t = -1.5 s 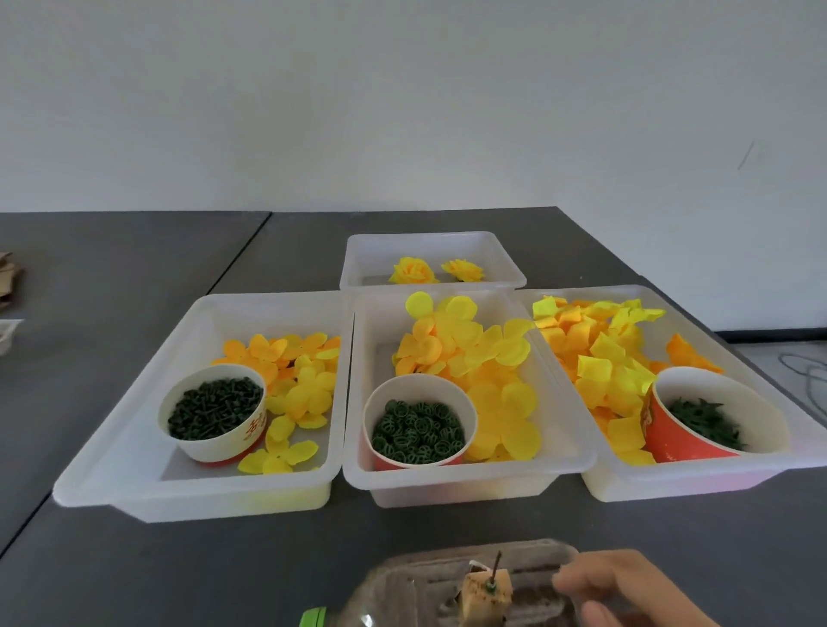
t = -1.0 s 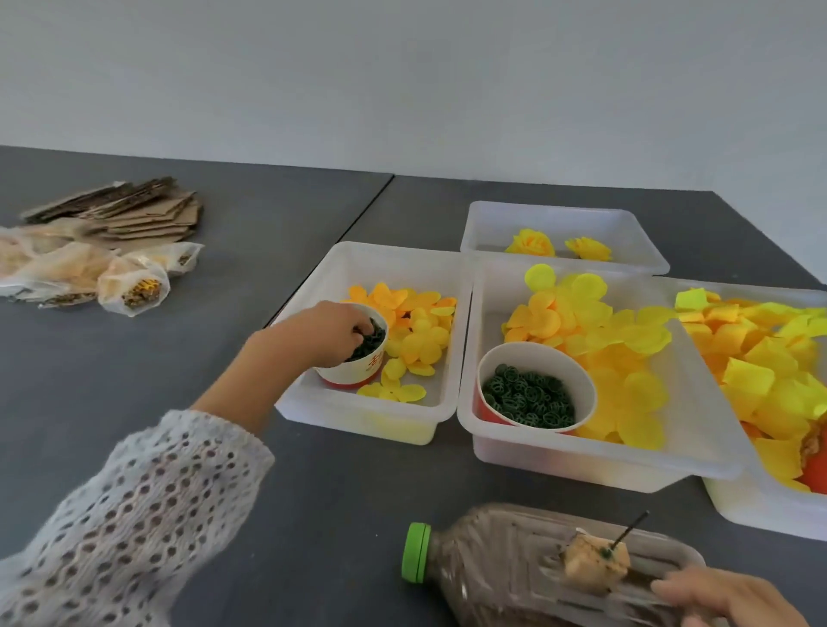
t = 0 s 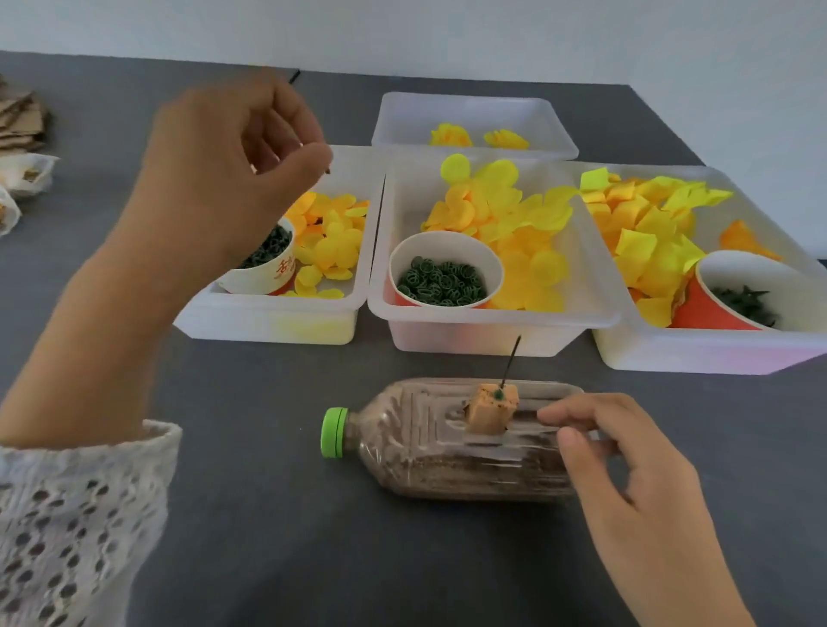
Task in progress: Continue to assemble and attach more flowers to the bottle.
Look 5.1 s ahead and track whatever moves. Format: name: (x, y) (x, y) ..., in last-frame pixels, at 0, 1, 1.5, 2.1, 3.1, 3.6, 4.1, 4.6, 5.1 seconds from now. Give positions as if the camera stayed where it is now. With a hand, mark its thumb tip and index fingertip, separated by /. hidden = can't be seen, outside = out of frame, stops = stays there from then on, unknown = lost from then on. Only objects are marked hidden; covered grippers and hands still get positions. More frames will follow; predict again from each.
clear plastic bottle with green cap and pin: (459, 440) (487, 458) (488, 458) (485, 454) (465, 444) (462, 440) stops
small dark green plastic stem piece: (327, 169) (508, 315) (524, 329) (523, 333) (502, 386) stops
left hand: (324, 148)/(318, 147) (536, 319)/(537, 310) (542, 337)/(548, 324) (544, 340)/(544, 335) (337, 242)/(344, 228) (329, 272)/(337, 230) (345, 229)/(323, 237) (339, 237)/(322, 225) (339, 248)/(301, 235)
right hand: (557, 429)/(540, 424) (549, 432)/(542, 428) (544, 433)/(534, 430) (531, 444)/(525, 431) (536, 437)/(516, 424) (537, 430)/(516, 425) (534, 430)/(518, 424) stops

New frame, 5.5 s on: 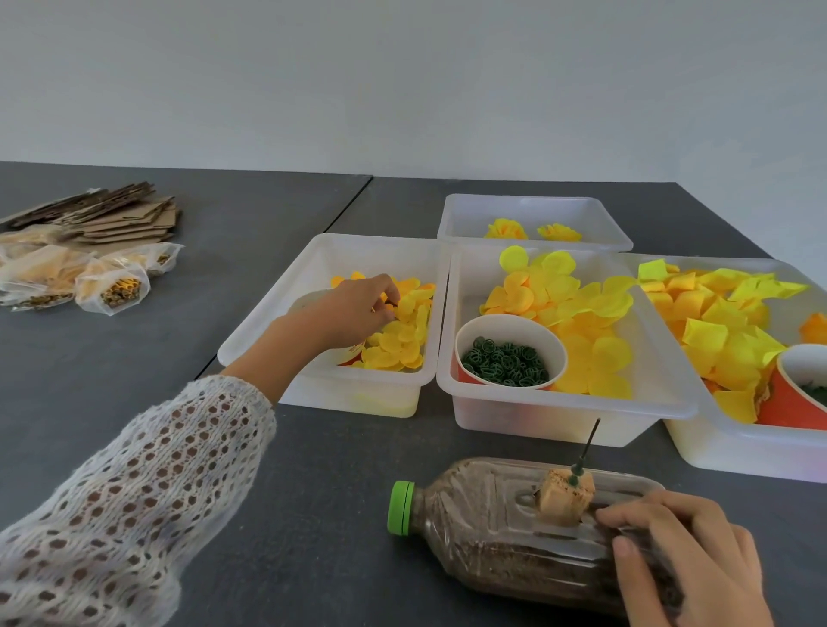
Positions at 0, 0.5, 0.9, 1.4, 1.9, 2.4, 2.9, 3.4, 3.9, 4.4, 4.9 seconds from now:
clear plastic bottle with green cap and pin: (532, 530) (532, 527) (532, 528) (571, 529) (571, 529) (571, 529) (571, 529) (571, 529) (571, 529) (548, 521) (539, 515)
small yellow four-petal piece: hidden hidden (415, 287) (618, 292) (662, 386) (612, 420) (600, 424) (585, 459) (599, 473) (586, 482) (582, 483)
left hand: (390, 311)/(394, 304) (423, 288)/(421, 311) (422, 304)/(409, 297) (668, 251)/(642, 326) (662, 363)/(663, 343) (595, 397)/(603, 353) (575, 405)/(592, 360) (577, 446)/(579, 404) (598, 448)/(585, 391) (645, 476)/(654, 474) (642, 480)/(641, 469)
right hand: (610, 533)/(591, 516) (615, 521)/(593, 510) (613, 522)/(591, 511) (741, 486)/(694, 447) (691, 372)/(656, 396) (636, 393)/(637, 463) (626, 410)/(593, 452) (602, 446)/(566, 465) (644, 426)/(637, 433) (521, 351)/(507, 352) (488, 375)/(499, 369)

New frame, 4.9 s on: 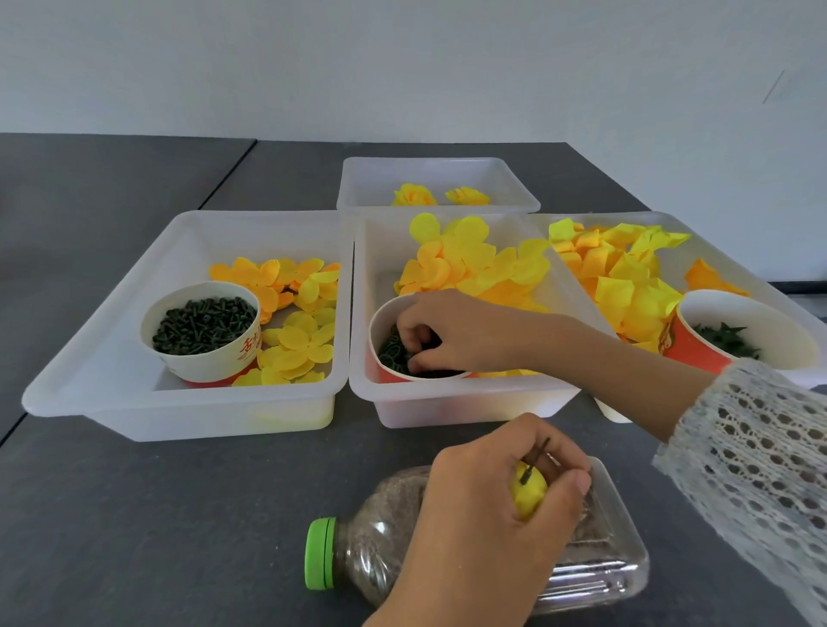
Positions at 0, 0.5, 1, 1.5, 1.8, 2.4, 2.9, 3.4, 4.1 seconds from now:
small yellow four-petal piece: (527, 489) (528, 492) (526, 490) (528, 495) (527, 493) (530, 503) (535, 507) (528, 511) (531, 494)
green plastic ring spacer: hidden (444, 311) (526, 339) (544, 444) (531, 451) (521, 483) hidden hidden (526, 485)
left hand: (589, 475)/(588, 462) (588, 473)/(595, 466) (584, 466)/(589, 462) (586, 464)/(574, 501) (586, 469)/(576, 462) (579, 487)/(556, 432) (584, 492)/(591, 471) (570, 498)/(543, 415) (603, 496)/(543, 475)
right hand: (410, 365)/(421, 357) (431, 323)/(456, 322) (529, 357)/(548, 352) (547, 437)/(540, 450) (529, 440)/(518, 441) (507, 489)/(524, 493) (507, 484)/(527, 488) (500, 494)/(519, 500) (562, 323)/(541, 325)

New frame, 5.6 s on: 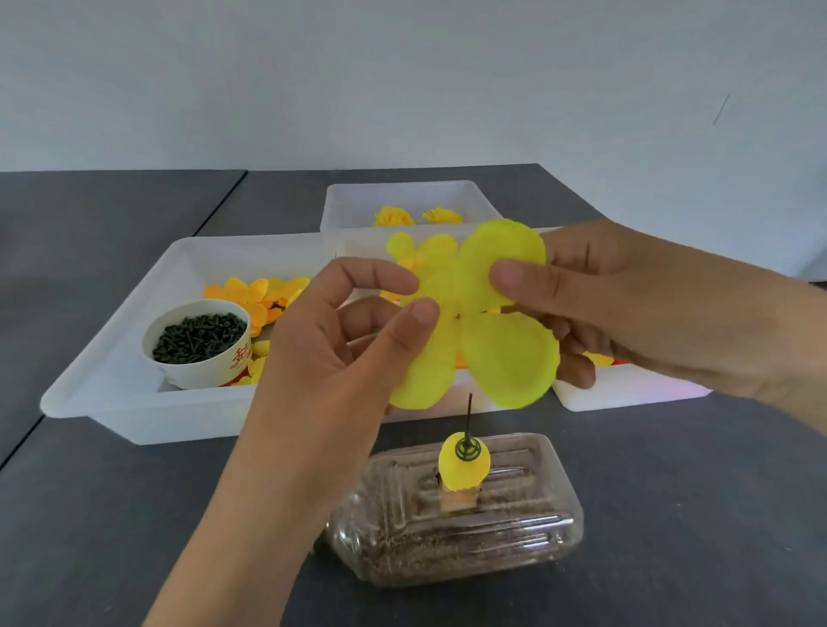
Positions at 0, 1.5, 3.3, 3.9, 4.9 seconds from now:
rounded yellow four-petal piece: (468, 317) (467, 455) (468, 493) stops
rounded yellow four-petal piece: hidden hidden (499, 388) (487, 421) (467, 458)
left hand: (448, 297)/(426, 300) (441, 449)/(412, 403) (425, 396)/(411, 473) (420, 369)/(404, 428) (419, 402)/(418, 445)
right hand: (493, 277)/(492, 349) (484, 435)/(509, 473) (508, 335)/(515, 370) (571, 413)/(546, 456) (512, 432)/(556, 481)

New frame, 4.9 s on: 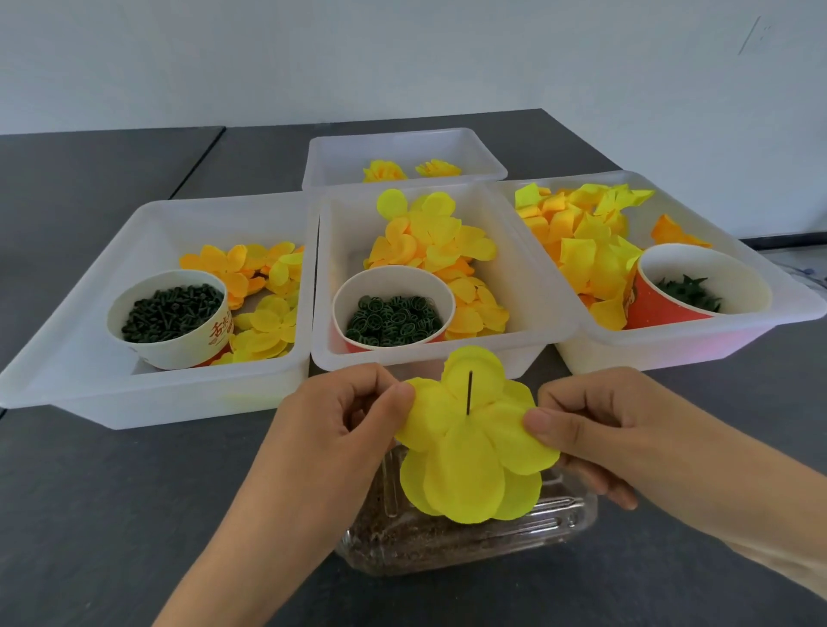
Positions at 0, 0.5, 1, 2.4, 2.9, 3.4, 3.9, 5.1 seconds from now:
rounded yellow four-petal piece: (469, 427) (474, 431) (471, 439) (448, 432) (462, 435) (462, 435) (460, 432) (468, 495)
pointed yellow four-petal piece: hidden hidden hidden (604, 224) (556, 230) (477, 241) (324, 260) (412, 348)
left hand: (412, 382)/(411, 431) (423, 396)/(424, 441) (414, 403)/(408, 449) (491, 426)/(504, 402) unknown
right hand: (520, 416)/(572, 472) (515, 430)/(551, 475) (519, 436)/(543, 478) (605, 204)/(620, 201) unknown

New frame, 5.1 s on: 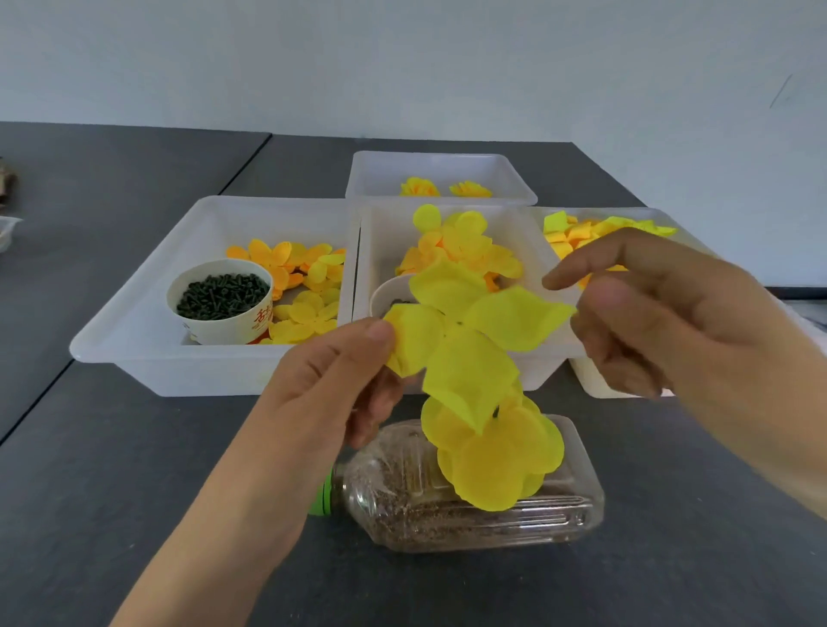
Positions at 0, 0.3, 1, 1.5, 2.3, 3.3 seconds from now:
pointed yellow four-petal piece: (463, 334) (501, 369) (516, 369) (530, 364) (513, 365) (493, 427)
left hand: (383, 329)/(398, 395) (439, 342)/(449, 424) (453, 384)/(454, 476) (454, 378)/(464, 471) (440, 388)/(452, 481) (460, 438)/(445, 508)
right hand: (591, 280)/(551, 291) (600, 343)/(612, 421) (561, 323)/(577, 372) (582, 296)/(602, 353) (576, 308)/(580, 359) (524, 380)/(546, 419)

